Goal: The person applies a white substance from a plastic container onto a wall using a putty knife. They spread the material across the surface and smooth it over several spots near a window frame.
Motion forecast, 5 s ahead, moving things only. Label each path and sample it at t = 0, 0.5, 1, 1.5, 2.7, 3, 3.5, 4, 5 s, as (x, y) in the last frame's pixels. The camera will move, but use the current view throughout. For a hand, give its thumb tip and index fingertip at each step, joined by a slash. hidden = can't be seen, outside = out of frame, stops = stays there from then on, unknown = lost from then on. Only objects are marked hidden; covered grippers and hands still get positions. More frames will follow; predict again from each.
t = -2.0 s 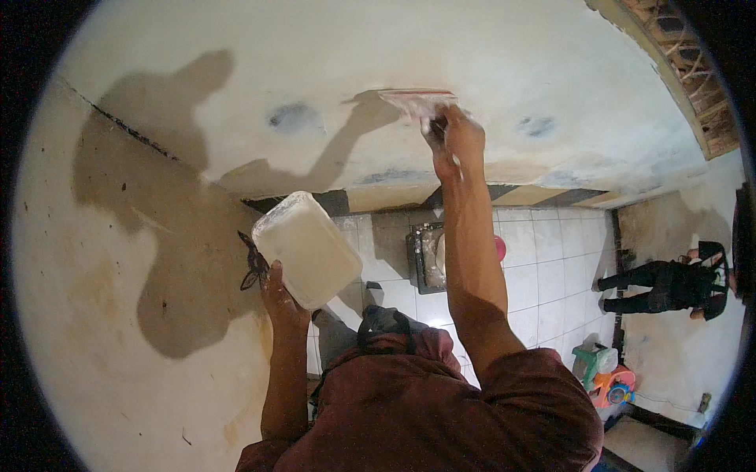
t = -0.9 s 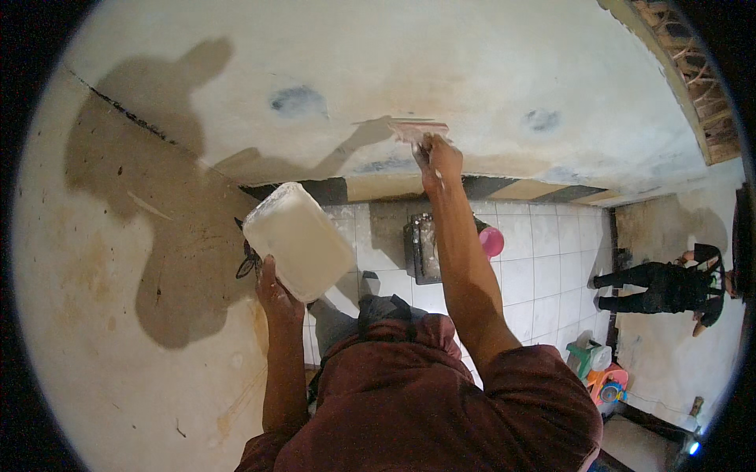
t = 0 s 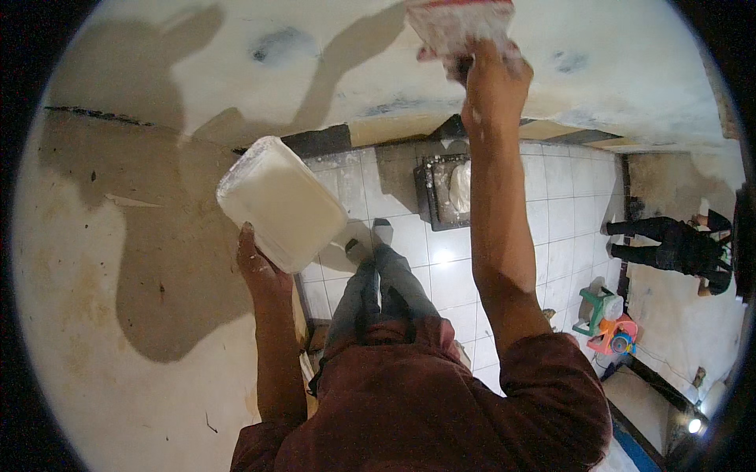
white rectangular plastic container: (281, 204) (282, 208) (308, 206) (333, 205) (309, 181) (293, 200) (281, 204) (279, 207) (291, 195)
wide red putty knife: (461, 26) (424, 43) (373, 148) (331, 201) (414, 128) (429, 86) outside (450, 71) (485, 0)
left hand: (245, 226)/(258, 208) (246, 225)/(262, 208) (276, 221)/(287, 211) (303, 214)/(312, 206) (273, 198)/(287, 181) (258, 219)/(276, 198) (246, 225)/(263, 203) (244, 230)/(261, 206) (258, 219)/(274, 193)
right hand: (476, 31)/(464, 33) (447, 37)/(442, 44) (408, 158)/(399, 156) (341, 185)/(361, 176) (429, 147)/(423, 140) (440, 99)/(442, 94) outside (457, 66)/(453, 71) outside/(503, 12)

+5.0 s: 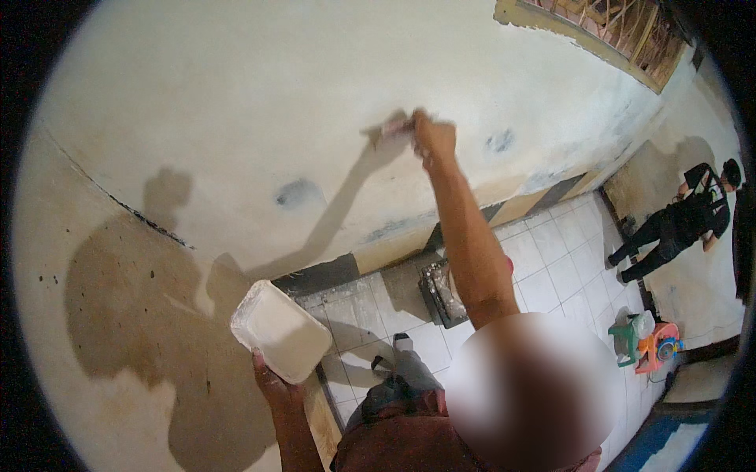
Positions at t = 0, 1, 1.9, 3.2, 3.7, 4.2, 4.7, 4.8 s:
white rectangular plastic container: (280, 332) (276, 330) (273, 327) (279, 331) (328, 313) (362, 290) (360, 280) (358, 278)
wide red putty knife: (399, 127) (366, 102) (386, 131) (431, 71) (343, 300) (363, 279) (385, 263) (383, 261)
left hand: (256, 352)/(265, 331) (251, 352)/(264, 334) (246, 347)/(259, 328) (254, 347)/(267, 331) (315, 325)/(316, 320) (346, 298)/(348, 292) (345, 287)/(349, 281) (343, 284)/(347, 278)
right hand: (417, 119)/(416, 133) (390, 83)/(387, 91) (408, 114)/(405, 126) (445, 62)/(443, 64) (356, 292)/(359, 288) (372, 278)/(375, 276) (399, 274)/(399, 272) (396, 270)/(395, 267)

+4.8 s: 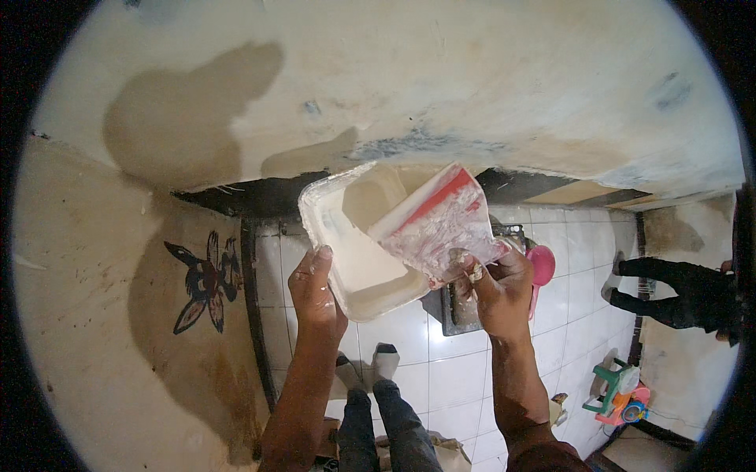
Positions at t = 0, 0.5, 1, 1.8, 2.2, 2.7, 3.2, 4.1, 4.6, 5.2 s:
white rectangular plastic container: (363, 242) (329, 224) (299, 275) (270, 328) (271, 338) (285, 339) (284, 343) (280, 331) (292, 320) (302, 322)
wide red putty knife: (437, 224) (435, 173) (491, 74) (448, 131) outside (475, 121) (422, 54) (554, 115) (616, 130) (603, 129)
left hand: (326, 250)/(337, 235) (290, 238)/(306, 222) (260, 292)/(280, 275) (226, 350)/(247, 322) (229, 363)/(246, 334) (248, 362)/(264, 339) (245, 362)/(258, 335) (246, 352)/(255, 322) (239, 333)/(265, 307) (261, 341)/(277, 313)
right hand: (463, 258)/(461, 248) (453, 190)/(452, 185) (536, 87)/(523, 88) (491, 135)/(476, 140) outside (508, 169)/(503, 133) (441, 117)/(409, 93) (548, 171)/(526, 147) (609, 164)/(597, 143) (593, 165)/(583, 143)

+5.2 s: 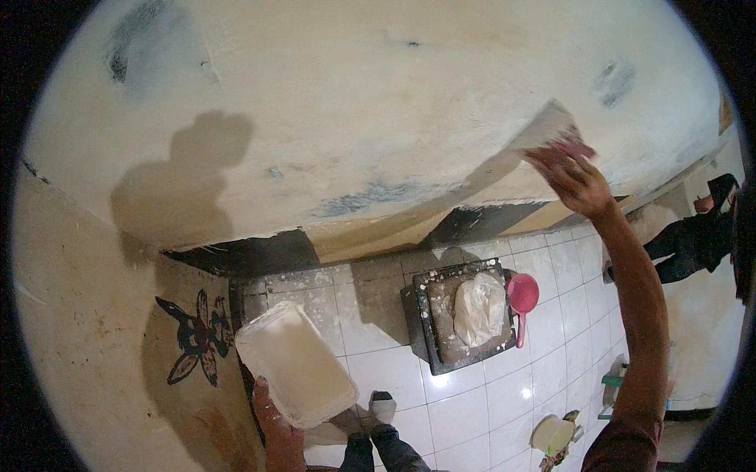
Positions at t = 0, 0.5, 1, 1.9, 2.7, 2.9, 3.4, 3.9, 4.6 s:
white rectangular plastic container: (295, 365) (310, 347) (314, 347) (320, 358) (318, 362) (315, 365) (292, 377) (271, 378) (255, 375)
wide red putty knife: (554, 139) (539, 120) (469, 163) (512, 118) (448, 194) (412, 110) (381, 99) (348, 97) (325, 208)
left hand: (257, 380)/(273, 358) (271, 360)/(284, 339) (279, 361)/(290, 342) (283, 371)/(298, 352) (281, 379)/(295, 360) (279, 383)/(292, 364) (256, 394)/(269, 375) (236, 392)/(255, 374) (219, 389)/(238, 369)
right hand: (553, 177)/(535, 159) (534, 158)/(518, 141) (454, 197)/(454, 194) (491, 127)/(498, 133) (441, 241)/(439, 231) (392, 174)/(391, 165) (365, 169)/(359, 163) (331, 162)/(327, 156) (315, 235)/(301, 219)

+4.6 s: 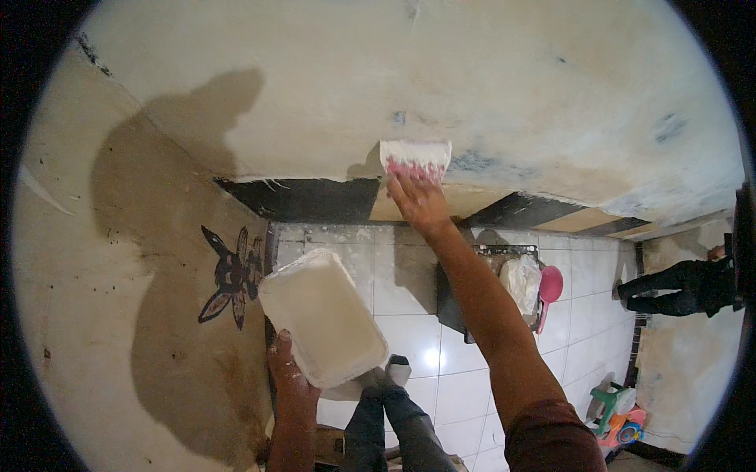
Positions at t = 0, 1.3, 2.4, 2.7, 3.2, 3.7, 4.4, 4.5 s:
white rectangular plastic container: (323, 317) (345, 321) (429, 313) (439, 311) (442, 302) (462, 270) (473, 243) (473, 244)
wide red putty knife: (415, 164) (486, 242) (437, 314) (442, 313) (486, 294) (532, 254) (561, 154) (571, 142)
left hand: (283, 330)/(298, 311) (308, 333)/(319, 321) (404, 318)/(404, 304) (420, 319)/(412, 298) (417, 308)/(415, 290) (440, 274)/(439, 266) (451, 246)/(445, 242) (451, 247)/(445, 243)
right hand: (397, 187)/(390, 170) (487, 273)/(493, 254) (460, 308)/(463, 303) (463, 313)/(463, 317) (512, 303)/(500, 298) (551, 271)/(545, 260) (584, 152)/(579, 151) (592, 140)/(585, 139)

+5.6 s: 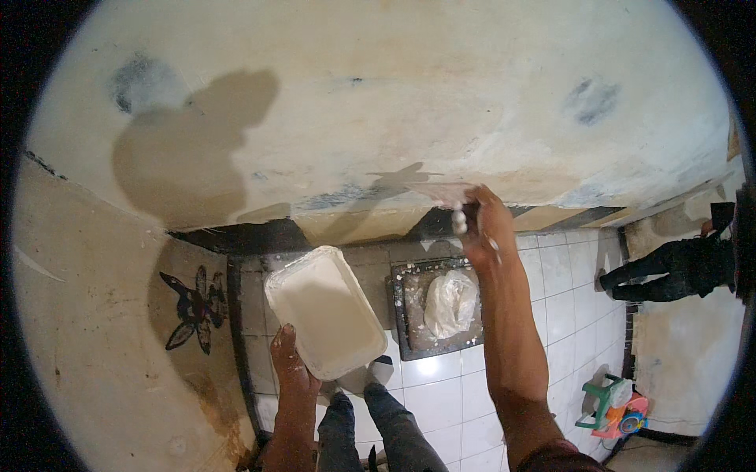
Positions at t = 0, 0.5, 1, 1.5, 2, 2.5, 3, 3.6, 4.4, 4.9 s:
white rectangular plastic container: (325, 313) (320, 320) (318, 329) (328, 326) (331, 326) (313, 332) (304, 328) (307, 319) (314, 317) (315, 317)
wide red putty knife: (443, 192) (491, 180) (350, 162) (517, 167) (456, 153) (440, 108) (406, 147) (390, 234) (325, 322) (315, 315)
left hand: (286, 327)/(301, 313) (282, 335)/(299, 319) (281, 345)/(295, 329) (293, 339)/(304, 323) (296, 339)/(310, 323) (279, 345)/(294, 333) (269, 341)/(283, 329) (276, 329)/(288, 318) (291, 323)/(299, 311) (287, 324)/(300, 315)
right hand: (470, 181)/(465, 185) (511, 203)/(504, 200) (367, 227)/(346, 205) (518, 203)/(507, 190) (441, 188)/(442, 183) (415, 159)/(416, 148) (391, 183)/(386, 172) (419, 245)/(416, 227) (343, 319)/(348, 314) (339, 313)/(341, 309)

